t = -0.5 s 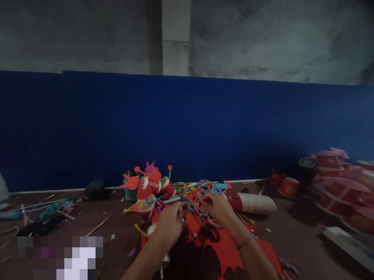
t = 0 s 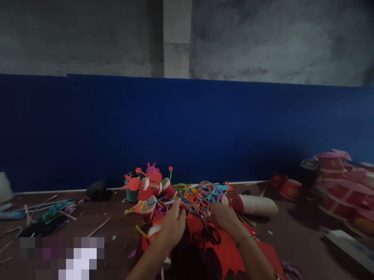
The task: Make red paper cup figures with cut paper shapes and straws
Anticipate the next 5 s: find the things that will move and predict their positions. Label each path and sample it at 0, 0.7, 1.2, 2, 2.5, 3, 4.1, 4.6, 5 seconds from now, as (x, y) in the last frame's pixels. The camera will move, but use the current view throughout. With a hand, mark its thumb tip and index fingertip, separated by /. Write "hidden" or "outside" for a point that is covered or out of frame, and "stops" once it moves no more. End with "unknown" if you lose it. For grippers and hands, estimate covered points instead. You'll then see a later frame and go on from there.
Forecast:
small red paper cutout: (183, 205) (192, 200) (187, 201) (180, 197) (184, 199) (178, 195) (186, 204) (185, 201) (183, 199)
left hand: (183, 210)/(187, 211) (187, 217)/(192, 198) (186, 205)/(188, 207) (179, 195)/(183, 200) (180, 199)/(187, 204) (180, 201)/(181, 190) (186, 212)/(189, 194) (188, 203)/(188, 208) (186, 201)/(187, 207)
right hand: (212, 213)/(209, 214) (194, 202)/(192, 205) (192, 205)/(190, 209) (200, 208)/(202, 213) (190, 199)/(193, 204) (192, 200)/(193, 207) (187, 207)/(188, 211) (190, 198)/(190, 205) (193, 200)/(189, 201)

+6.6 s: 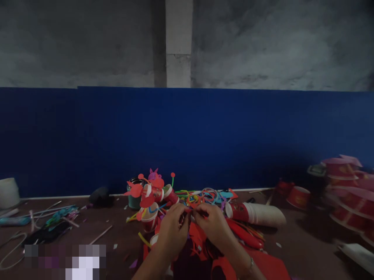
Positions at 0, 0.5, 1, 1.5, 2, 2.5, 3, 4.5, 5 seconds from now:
red paper cup figure with round horned head and straw arms: (154, 241) (154, 241) (154, 241) (167, 239) (176, 244) (176, 244) (176, 245) (181, 250) (176, 248)
small red paper cutout: (191, 208) (200, 211) (192, 212) (189, 212) (184, 219) (182, 220) (183, 220) hidden hidden
left hand: (188, 213)/(193, 215) (186, 212)/(187, 217) (174, 224)/(178, 228) (174, 251)/(183, 242) (185, 263)/(193, 256) (186, 262)/(193, 255) (185, 261)/(193, 256) (180, 269)/(192, 260) (175, 258)/(184, 246)
right hand: (193, 212)/(192, 219) (200, 212)/(199, 218) (194, 215)/(192, 217) (189, 216)/(189, 218) (185, 222)/(183, 222) (184, 223)/(182, 222) (183, 227)/(180, 216) unknown

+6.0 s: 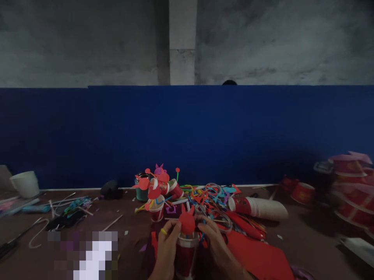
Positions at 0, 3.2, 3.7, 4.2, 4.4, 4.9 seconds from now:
red paper cup figure with round horned head and straw arms: (186, 249) (177, 200) stops
left hand: (182, 220)/(183, 227) (173, 222)/(167, 211) (176, 224)/(174, 214) (176, 223)/(174, 215) (176, 225)/(174, 215) (168, 222)/(164, 214)
right hand: (195, 223)/(193, 222) (177, 212)/(184, 197) unknown

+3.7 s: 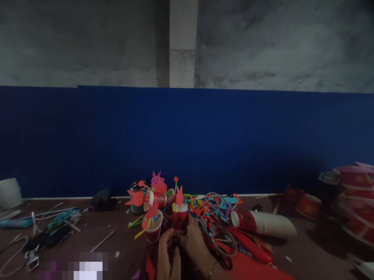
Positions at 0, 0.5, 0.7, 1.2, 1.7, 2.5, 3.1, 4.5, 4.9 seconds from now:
left hand: (175, 245)/(172, 231) (175, 243)/(172, 232) (174, 244)/(172, 232) (165, 240)/(161, 229) (166, 241)/(160, 228) (165, 241)/(161, 229) (166, 241)/(164, 231) (193, 236)/(192, 218) (190, 234)/(192, 230)

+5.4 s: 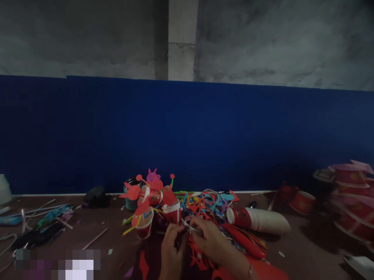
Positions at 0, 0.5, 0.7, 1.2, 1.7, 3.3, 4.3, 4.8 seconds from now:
left hand: (188, 232)/(189, 230) (187, 231)/(187, 235) (185, 230)/(186, 233) (178, 223)/(186, 223) (180, 223)/(188, 224) (192, 231)/(188, 222) (192, 232)/(192, 224) (189, 229)/(188, 238)
right hand: (194, 231)/(189, 233) (190, 229)/(190, 236) (189, 225)/(191, 233) (205, 227)/(204, 232) (194, 224)/(195, 230) (193, 218)/(194, 223) (194, 227)/(193, 226) (193, 233)/(193, 236)

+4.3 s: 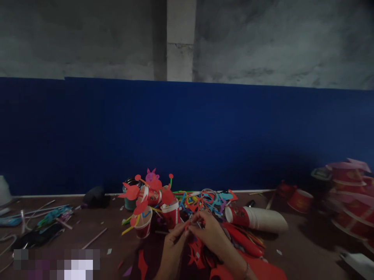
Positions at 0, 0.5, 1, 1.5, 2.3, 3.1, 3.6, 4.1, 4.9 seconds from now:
small red paper cutout: (188, 226) (188, 230) (185, 227) (188, 229) (184, 224) (188, 229) (189, 195) (185, 194) (185, 193)
left hand: (190, 231)/(190, 223) (187, 228)/(187, 237) (188, 229)/(187, 238) (188, 233)/(190, 239) (182, 227)/(183, 230) (188, 228)/(186, 235) (170, 225)/(160, 218) (170, 223)/(161, 215) (172, 223)/(163, 215)
right hand: (192, 226)/(191, 225) (191, 232)/(191, 235) (191, 224)/(192, 226) (193, 228)/(187, 236) (189, 226)/(187, 233) (194, 230)/(191, 231) (190, 194)/(190, 196) (186, 193)/(186, 194) (185, 193)/(186, 193)

